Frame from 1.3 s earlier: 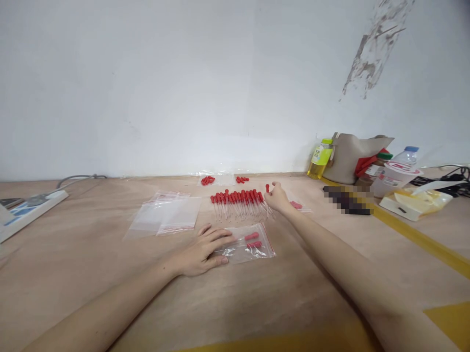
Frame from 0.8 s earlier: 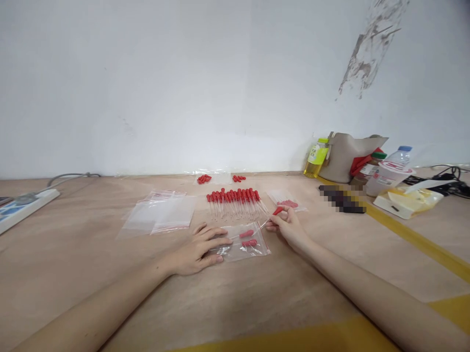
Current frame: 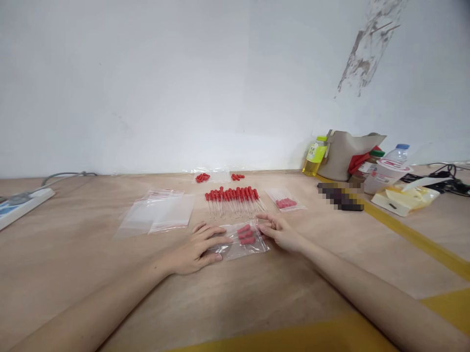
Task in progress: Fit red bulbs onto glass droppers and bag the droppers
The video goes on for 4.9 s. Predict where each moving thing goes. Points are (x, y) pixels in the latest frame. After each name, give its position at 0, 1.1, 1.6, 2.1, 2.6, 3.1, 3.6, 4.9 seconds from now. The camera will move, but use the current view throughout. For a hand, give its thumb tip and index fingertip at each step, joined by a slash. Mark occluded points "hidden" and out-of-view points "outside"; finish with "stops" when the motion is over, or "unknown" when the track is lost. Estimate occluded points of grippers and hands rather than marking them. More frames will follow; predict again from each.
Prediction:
glass dropper with red bulb: hidden (274, 214) (272, 221) (256, 232) (242, 235) hidden hidden hidden
glass dropper with red bulb: hidden hidden hidden hidden hidden (262, 202) (275, 214) (254, 241)
right hand: (258, 227)/(255, 219) (271, 212)/(281, 198) (269, 219)/(276, 207) (261, 233)/(261, 228) (258, 228)/(256, 223) (259, 203)/(261, 201) (270, 212)/(280, 195) (254, 244)/(257, 242)

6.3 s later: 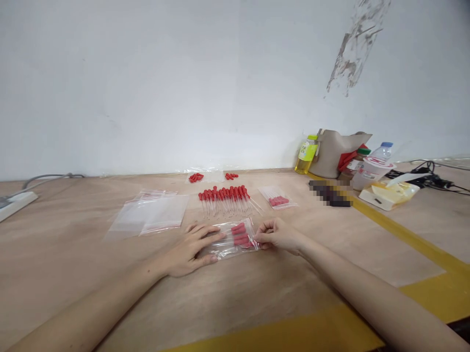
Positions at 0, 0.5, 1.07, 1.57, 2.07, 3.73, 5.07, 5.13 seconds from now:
clear zip bag: (231, 239) (231, 239) (233, 240) (247, 234) hidden (271, 197) stops
clear zip bag: hidden hidden hidden (164, 212) (167, 211) (235, 260) (225, 246) (225, 246)
glass dropper with red bulb: hidden hidden hidden hidden hidden (269, 204) (251, 222) (245, 227)
left hand: (215, 259)/(227, 235) (216, 258)/(227, 236) (215, 260)/(229, 242) (211, 245)/(220, 226) (177, 214)/(164, 208) (232, 272)/(241, 253) (221, 257)/(230, 237) (221, 257)/(229, 235)
right hand: (251, 238)/(261, 239) (252, 240)/(254, 226) (251, 235)/(254, 229) (262, 219)/(262, 220) unknown

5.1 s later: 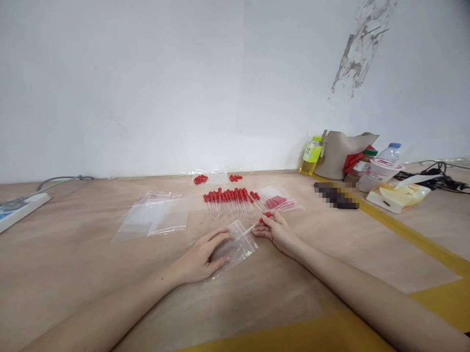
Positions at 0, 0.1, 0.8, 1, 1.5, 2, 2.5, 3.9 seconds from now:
clear zip bag: (232, 247) (232, 247) (225, 244) (225, 244) (230, 249) (232, 244) (236, 241) (241, 243)
glass dropper with red bulb: (256, 224) (250, 229) (242, 237) (242, 238) (240, 244) (236, 243) (242, 241) (242, 244)
left hand: (227, 258)/(235, 239) (227, 258)/(234, 237) (230, 258)/(237, 236) (230, 256)/(239, 235) (224, 260)/(232, 240) (228, 259)/(236, 239) (220, 257)/(226, 241) (220, 255)/(231, 243)
right hand: (260, 216)/(265, 215) (256, 221)/(261, 220) (252, 232)/(251, 231) (252, 232)/(251, 233) (252, 244)/(251, 240) (250, 229)/(250, 233) (252, 234)/(259, 235) (264, 197)/(267, 188)

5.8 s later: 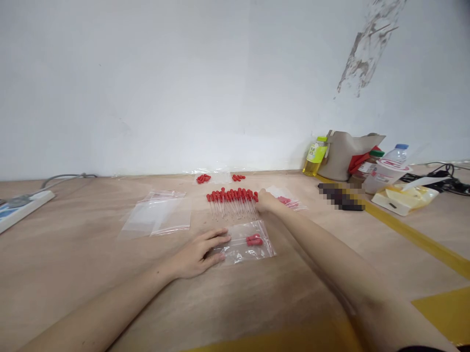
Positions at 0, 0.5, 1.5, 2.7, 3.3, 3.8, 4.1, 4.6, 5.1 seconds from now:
glass dropper with red bulb: (260, 202) (282, 216) (256, 234) (246, 238) (246, 238) hidden hidden hidden hidden
glass dropper with red bulb: hidden hidden hidden hidden (279, 217) (269, 225) (250, 234) hidden hidden
right hand: (255, 206)/(256, 196) (279, 210)/(286, 199) (265, 233)/(263, 229) unknown

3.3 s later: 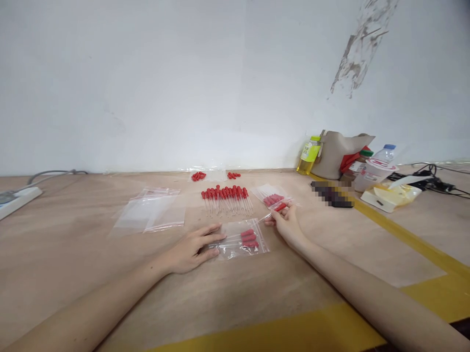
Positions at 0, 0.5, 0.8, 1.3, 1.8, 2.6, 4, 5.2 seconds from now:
clear zip bag: (240, 240) (239, 239) (237, 238) (237, 238) (240, 239) hidden (239, 237) (273, 195)
glass dropper with red bulb: (272, 214) (262, 221) (243, 231) hidden hidden hidden hidden hidden
glass dropper with red bulb: hidden hidden hidden hidden (249, 202) (273, 211) (244, 228) hidden
right hand: (271, 211)/(281, 204) (267, 216)/(273, 212) (257, 229)/(255, 227) (262, 210)/(259, 208) (245, 200)/(248, 195) (269, 211)/(279, 196) (254, 225)/(249, 228) (277, 195)/(278, 195)

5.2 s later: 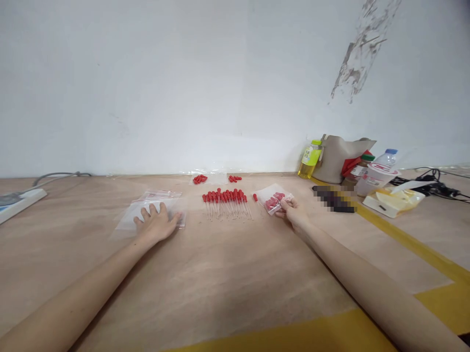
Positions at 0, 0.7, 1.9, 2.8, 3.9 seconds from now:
clear zip bag: (167, 212) (171, 210) (234, 281) (230, 253) (230, 249)
glass dropper with red bulb: (258, 204) hidden (267, 213) (247, 236) (240, 243)
left hand: (180, 212)/(163, 204) (173, 214)/(176, 210) (220, 277)/(237, 290) (229, 263)/(236, 236) (224, 270)/(234, 242)
right hand: (278, 199)/(279, 198) (271, 203)/(269, 202) (265, 208)/(272, 197) (255, 228)/(253, 226) (251, 234)/(255, 237)

